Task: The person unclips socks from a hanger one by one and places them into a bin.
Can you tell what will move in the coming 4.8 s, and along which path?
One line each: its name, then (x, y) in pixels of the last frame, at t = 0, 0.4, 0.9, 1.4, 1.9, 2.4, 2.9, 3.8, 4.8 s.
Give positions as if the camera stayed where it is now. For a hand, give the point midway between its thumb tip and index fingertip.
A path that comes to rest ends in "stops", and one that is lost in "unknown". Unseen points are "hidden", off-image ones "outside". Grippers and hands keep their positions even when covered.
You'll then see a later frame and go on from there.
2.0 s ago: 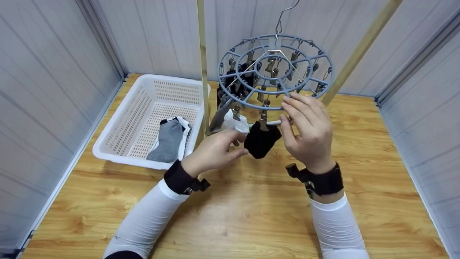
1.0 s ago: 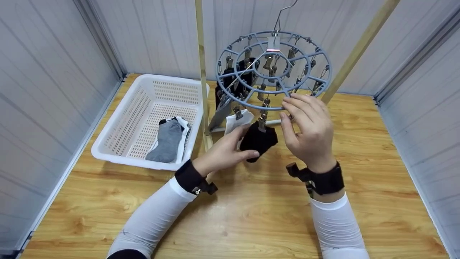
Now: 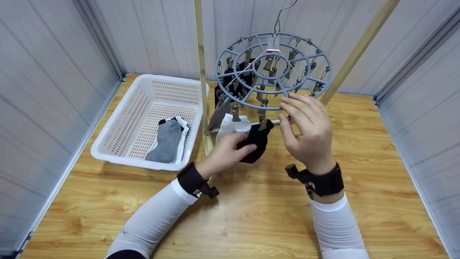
black sock: (256, 142) (255, 146) (255, 148) (255, 151) (254, 152) (251, 150) (249, 150) (237, 156) (234, 157)
left hand: (251, 145) (250, 145) (253, 145) (254, 148) (252, 148) (243, 147) (242, 148) (236, 149) (233, 151)
right hand: (278, 108) (274, 119) (261, 118) (257, 116) (258, 120) (260, 119) (261, 121) (263, 116) (273, 111)

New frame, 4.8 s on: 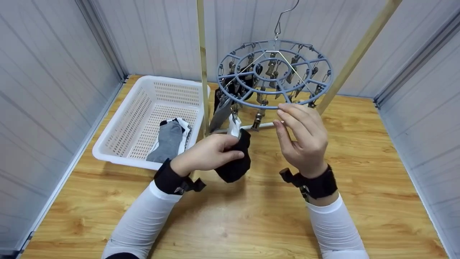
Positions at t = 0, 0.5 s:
left hand: (234, 152) (225, 148)

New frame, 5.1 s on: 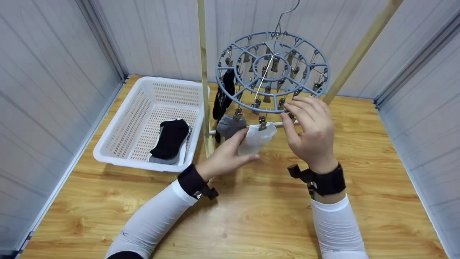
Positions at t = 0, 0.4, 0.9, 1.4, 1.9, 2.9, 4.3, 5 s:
white sock: (257, 140) (257, 147) (256, 150) (255, 154) (254, 156) (251, 159) (234, 161) (224, 154)
left hand: (253, 140) (247, 147) (248, 148) (248, 150) (249, 150) (244, 151) (234, 149) (220, 142)
right hand: (281, 107) (280, 108) (269, 120) (257, 122) (257, 125) (260, 123) (282, 117) (279, 110)

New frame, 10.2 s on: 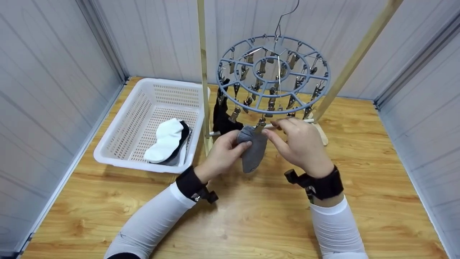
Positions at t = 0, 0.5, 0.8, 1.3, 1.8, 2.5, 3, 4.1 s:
right hand: (265, 126) (256, 122) (257, 124) (257, 124) (259, 122) (262, 118) (275, 119) (277, 111)

